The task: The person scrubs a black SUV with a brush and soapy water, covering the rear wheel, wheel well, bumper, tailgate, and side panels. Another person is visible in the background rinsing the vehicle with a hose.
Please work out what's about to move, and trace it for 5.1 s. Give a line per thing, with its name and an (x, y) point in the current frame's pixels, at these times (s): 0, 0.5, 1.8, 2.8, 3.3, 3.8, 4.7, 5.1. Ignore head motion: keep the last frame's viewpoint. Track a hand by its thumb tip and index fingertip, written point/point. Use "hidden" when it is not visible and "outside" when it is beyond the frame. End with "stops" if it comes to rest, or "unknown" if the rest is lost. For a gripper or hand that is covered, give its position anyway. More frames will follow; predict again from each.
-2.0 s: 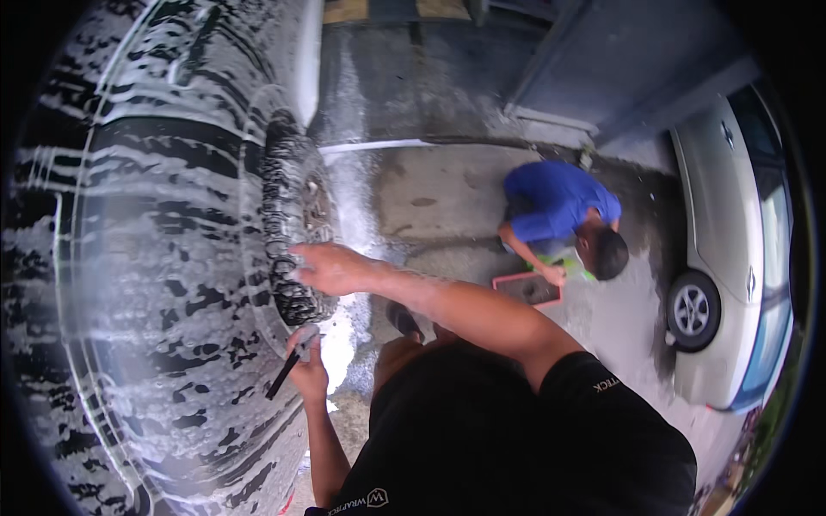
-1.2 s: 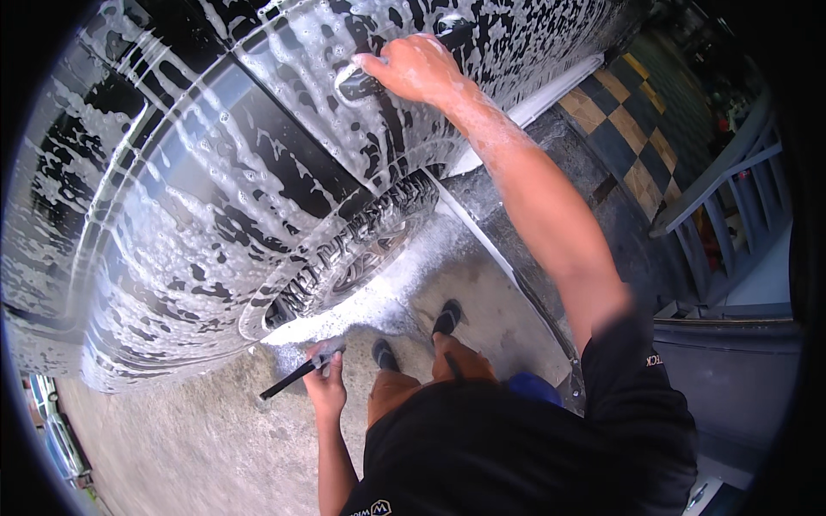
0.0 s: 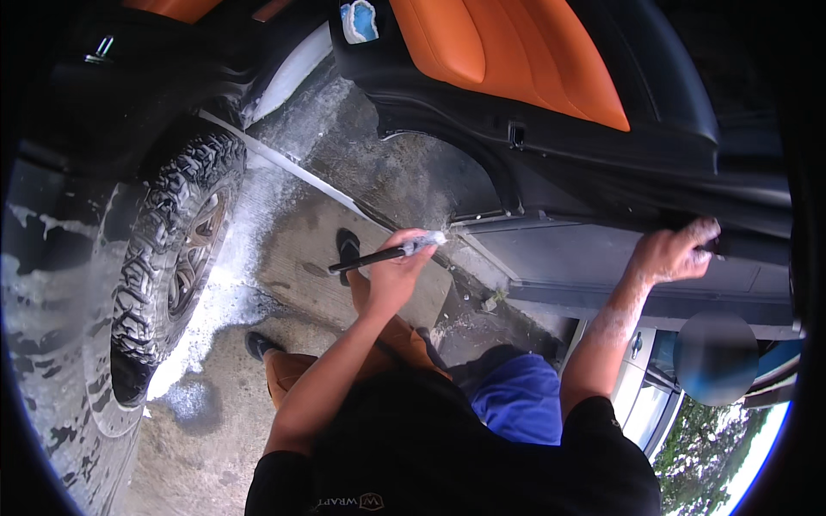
black-handled detailing brush: (385, 254) (367, 273) (456, 242) (426, 185) (391, 156) (384, 144) (376, 157) (379, 160)
black SUV rear door: (561, 110) (574, 134) (440, 16) (421, 19) (413, 20) (413, 20) (414, 22) (417, 12)
left hand: (430, 249)/(425, 236) (406, 287)/(404, 273) (719, 201)/(735, 186) unknown
right hand: (705, 222)/(691, 215) (606, 274)/(639, 252) (470, 213)/(481, 219) (438, 157)/(451, 166) (401, 136)/(407, 138) (398, 137)/(397, 133) (383, 148)/(385, 148) (389, 139)/(392, 141)

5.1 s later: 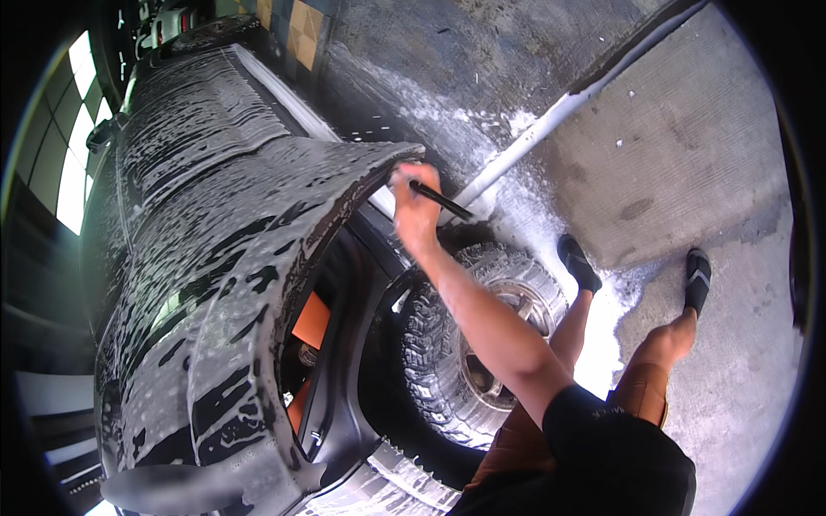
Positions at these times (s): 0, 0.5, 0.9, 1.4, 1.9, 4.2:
black-handled detailing brush: (434, 196) (398, 272) (402, 355) (439, 421) (381, 301) (574, 395)
black SUV rear door: (219, 284) (211, 317) (192, 323) (190, 327) (191, 303) (175, 453)
right hand: (391, 186)/(395, 179) (324, 276)/(322, 259) (316, 382)/(298, 362) (342, 448)/(327, 427) (292, 326)/(288, 311) (511, 382)/(504, 356)

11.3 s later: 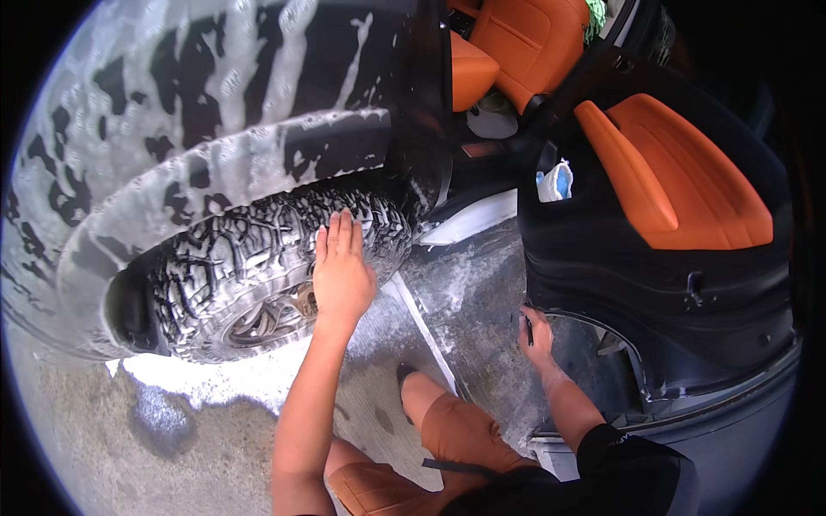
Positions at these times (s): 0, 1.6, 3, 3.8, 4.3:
black-handled detailing brush: (528, 329) outside (412, 202) (511, 195) (492, 216)
black SUV rear door: (665, 239) (583, 90) (279, 98) stops
left hand: (368, 263)/(359, 223) (665, 146)/(643, 151) unknown
right hand: (527, 319)/(526, 309) outside (349, 144)/(369, 130) (473, 151)/(485, 147) (468, 180)/(477, 178)

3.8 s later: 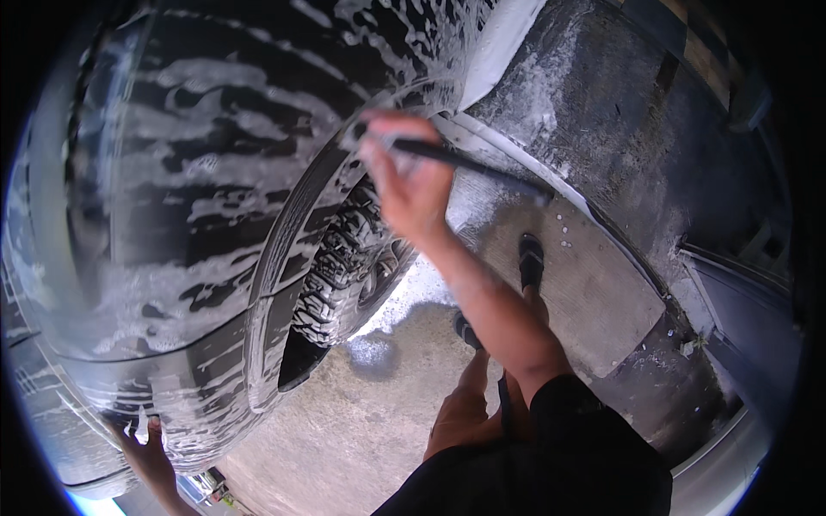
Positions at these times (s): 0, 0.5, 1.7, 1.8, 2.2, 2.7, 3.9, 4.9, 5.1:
black-handled detailing brush: (449, 157) (459, 164) (321, 354) (326, 373) (299, 434) (299, 447) (338, 387) (347, 368) (346, 372)
left hand: (149, 419)/(106, 411) (112, 401)/(65, 380) (145, 420)/(106, 414) (157, 437)/(122, 432) (178, 455)/(146, 451) (194, 469)/(164, 468) (173, 465)/(146, 465) unknown
right hand: (354, 160)/(358, 146) (411, 113)/(417, 103) (256, 331)/(259, 323) (269, 347)/(268, 345) (268, 421)/(267, 420) (267, 428)/(266, 427) (316, 378)/(319, 377) (331, 359)/(332, 358) (326, 363)/(328, 361)

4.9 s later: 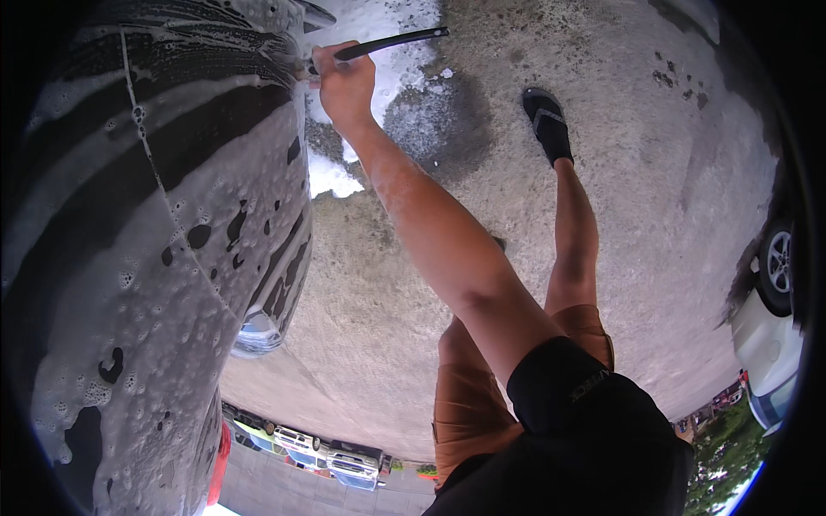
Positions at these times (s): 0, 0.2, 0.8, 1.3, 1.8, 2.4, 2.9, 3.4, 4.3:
black-handled detailing brush: (370, 46) (370, 32) (364, 37) (310, 239) (320, 298) hidden hidden hidden hidden
right hand: (310, 46)/(314, 46) (291, 38)/(298, 36) (297, 46)/(299, 42) (203, 260)/(200, 233) (230, 287)/(222, 267) unknown

